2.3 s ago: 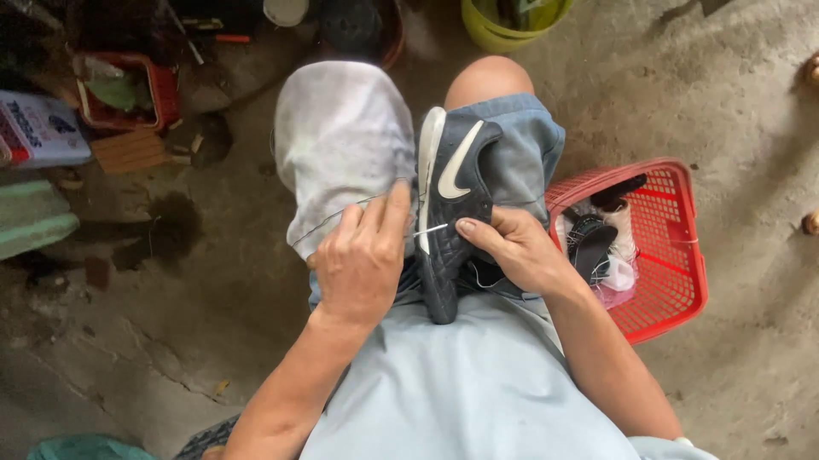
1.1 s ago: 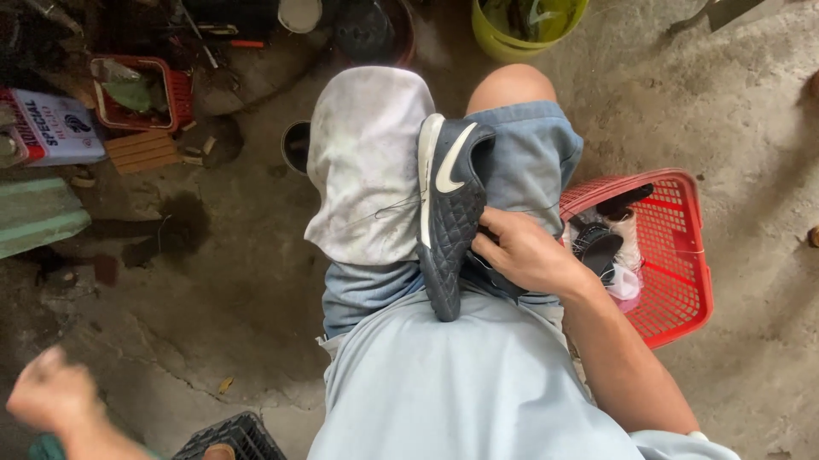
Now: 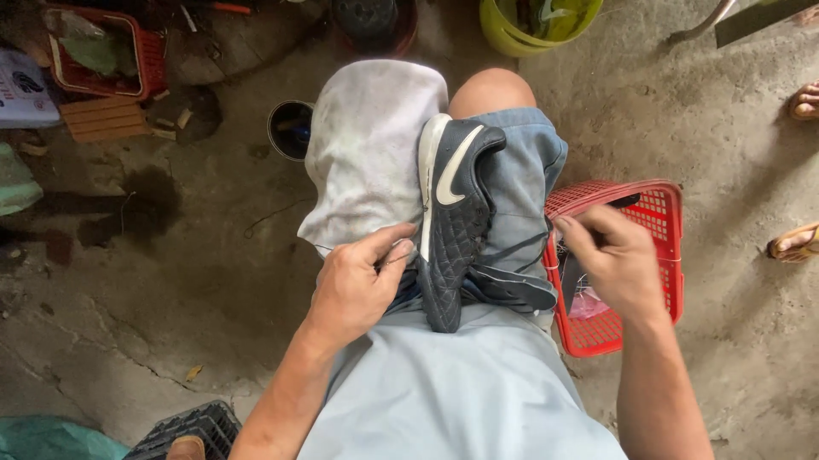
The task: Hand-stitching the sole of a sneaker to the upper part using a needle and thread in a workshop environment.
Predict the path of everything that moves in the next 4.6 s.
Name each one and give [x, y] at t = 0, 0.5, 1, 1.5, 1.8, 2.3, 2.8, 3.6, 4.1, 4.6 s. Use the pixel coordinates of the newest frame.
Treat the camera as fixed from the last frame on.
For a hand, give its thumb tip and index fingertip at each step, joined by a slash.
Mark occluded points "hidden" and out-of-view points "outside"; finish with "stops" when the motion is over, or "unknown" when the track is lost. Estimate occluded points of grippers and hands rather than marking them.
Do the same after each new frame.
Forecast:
black sneaker with white swoosh: [453, 217] [456, 218] [460, 216] [458, 205] [460, 212] [461, 212] [461, 214] [462, 204] [420, 220] [423, 227]
stitching awl with wooden handle: [407, 264] [414, 280] [417, 278] [408, 254] [402, 239] [412, 230] [427, 218] [423, 211] [388, 211] hidden
black thread: [512, 249] [335, 254] [341, 258] [370, 229] [388, 211] [388, 211] [388, 211] [388, 211] hidden hidden
left hand: [402, 246]/[411, 233] [415, 245]/[431, 225] [420, 244]/[438, 223] [391, 248]/[387, 212] [381, 274]/[398, 247] [386, 259]/[415, 236] [394, 250]/[426, 218] [405, 225]/[414, 212] [350, 223]/[370, 221] [365, 232]/[364, 238]
right hand: [558, 222]/[563, 244] [502, 220]/[490, 205] [507, 261]/[480, 249] [440, 252]/[451, 224] [442, 233]/[452, 228] [446, 239]/[454, 232] [446, 245]/[447, 237] [464, 243]/[465, 207] [506, 205]/[504, 193] [527, 243]/[513, 248]

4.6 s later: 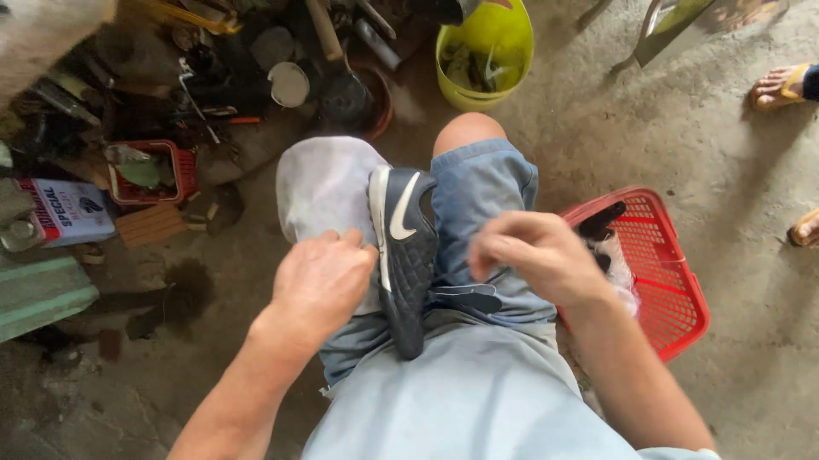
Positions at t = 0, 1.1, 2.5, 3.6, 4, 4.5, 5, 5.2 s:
black sneaker with white swoosh: [406, 253] [414, 233] [419, 233] [420, 232] [418, 234] [418, 234] [426, 234] [426, 229]
stitching awl with wooden handle: hidden hidden [342, 283] [330, 270] [370, 272] [372, 277] [397, 261] [356, 290]
black thread: hidden hidden [375, 254] [387, 248] [489, 269] [493, 252] [393, 243] [374, 234]
left hand: [355, 265]/[356, 270] [400, 245]/[352, 251] [363, 271]/[354, 264] [368, 246]/[371, 250] [348, 246]/[359, 212] [370, 253]/[368, 229] [384, 247]/[382, 251] [379, 287]/[368, 298]
right hand: [482, 243]/[474, 251] [436, 240]/[427, 233] [427, 236]/[426, 240] [478, 264]/[461, 263] [529, 256]/[509, 259] [520, 228]/[503, 215] [433, 243]/[429, 255] [432, 235]/[423, 233]

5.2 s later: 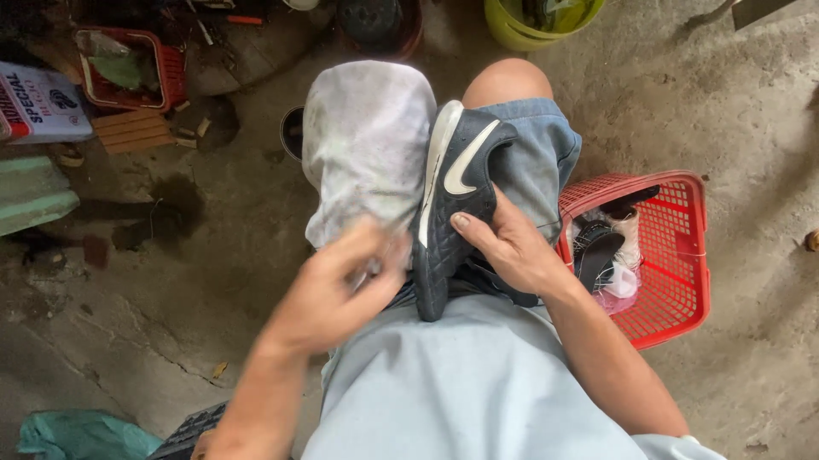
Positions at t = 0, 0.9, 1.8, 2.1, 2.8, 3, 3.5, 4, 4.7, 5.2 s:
black sneaker with white swoosh: [456, 207] [440, 203] [460, 205] [455, 201] [457, 203] stops
stitching awl with wooden handle: [369, 270] [356, 266] [411, 271] [407, 266] [404, 233] [410, 226] [415, 218] [428, 209] [437, 202] hidden
black thread: [390, 195] [389, 218] [341, 242] [337, 239] [386, 194] stops
left hand: [396, 270]/[382, 280] [355, 232]/[357, 217] [416, 230]/[430, 221] [415, 228]/[427, 218] [383, 269]/[396, 235] [379, 260]/[403, 228] [382, 256]/[410, 218] [391, 236]/[423, 213] [404, 227]/[436, 207] [412, 219]/[439, 206]
right hand: [459, 212]/[449, 207] [547, 201]/[528, 211] [484, 258]/[477, 263] [483, 240]/[468, 225] [445, 239]/[455, 192] [446, 239]/[451, 203] [447, 235]/[444, 218] [456, 240]/[449, 223] [461, 237]/[450, 218] [464, 238]/[453, 218]

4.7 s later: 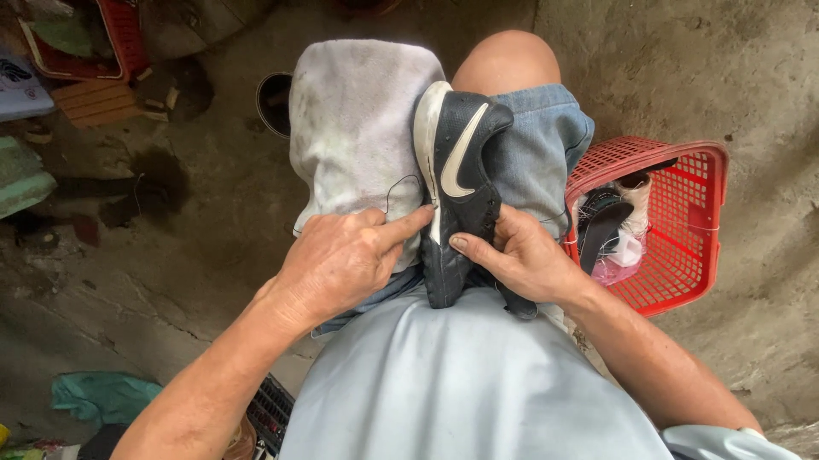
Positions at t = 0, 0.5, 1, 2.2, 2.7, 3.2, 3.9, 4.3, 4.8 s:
black sneaker with white swoosh: [458, 198] [460, 197] [458, 190] [430, 239] [440, 213] stops
stitching awl with wooden handle: [431, 207] hidden hidden hidden hidden [396, 226] [381, 235] [368, 232] [295, 245]
black thread: [397, 183] [397, 183] hidden [359, 209] [371, 194] [369, 190] [363, 193] [370, 196] [383, 200]
left hand: [395, 238]/[431, 212] [403, 229]/[434, 209] [410, 223]/[433, 201] [374, 251]/[381, 252] [381, 242]/[388, 247] [399, 238]/[382, 234] [402, 242]/[347, 237] [362, 236]/[342, 249] [386, 240]/[379, 236]
right hand: [459, 242]/[447, 220] [462, 240]/[451, 217] [453, 237]/[444, 206] [467, 235]/[455, 220] [468, 228]/[448, 224] [467, 235]/[440, 211] [451, 223]/[440, 214] [460, 232]/[439, 226] [458, 231]/[440, 232]

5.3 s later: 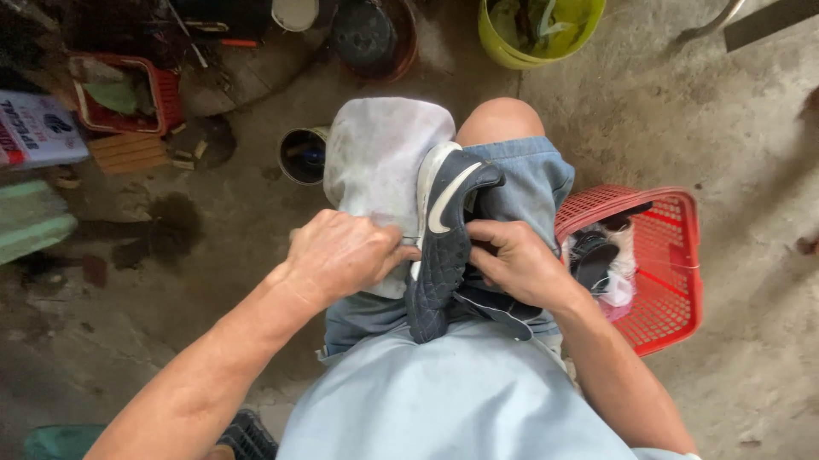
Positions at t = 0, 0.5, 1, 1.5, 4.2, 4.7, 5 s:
black sneaker with white swoosh: [442, 239] [446, 241] [447, 239] [446, 238] [444, 190] [455, 196] [458, 210]
stitching awl with wooden handle: [404, 240] [395, 254] [398, 257] hidden hidden hidden hidden
black thread: [407, 236] [402, 242] [382, 232] hidden hidden hidden hidden
left hand: [412, 254]/[379, 255] [392, 254]/[365, 269] [382, 265]/[395, 253] [413, 256]/[416, 255] unknown
right hand: [466, 256]/[448, 248] [458, 257]/[449, 255] [465, 262]/[451, 253] [461, 266]/[445, 251] [468, 232]/[462, 226] [479, 252]/[461, 214] [473, 247]/[470, 232]

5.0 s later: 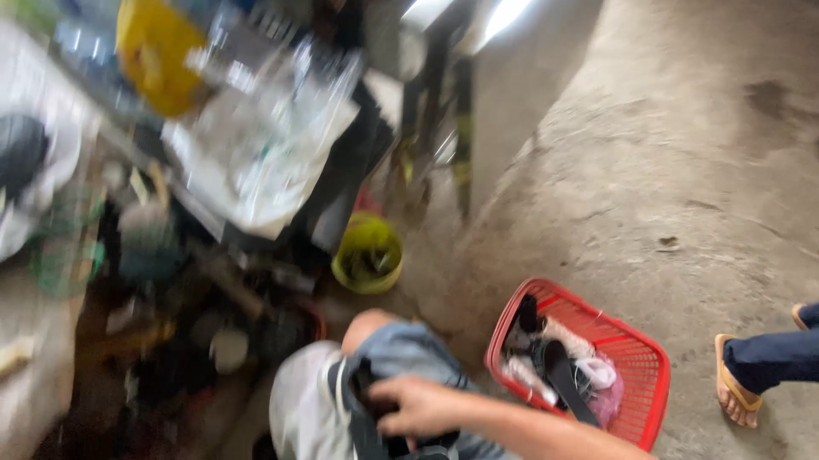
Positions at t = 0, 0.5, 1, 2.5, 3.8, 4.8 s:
black sneaker with white swoosh: [358, 411] [362, 434] [356, 433] [372, 426] [364, 428] [361, 432]
right hand: [385, 430]/[376, 421] [414, 389]/[406, 370] [361, 445]/[350, 416] [373, 438]/[371, 433] [402, 407]/[383, 401] [400, 378]/[408, 396]

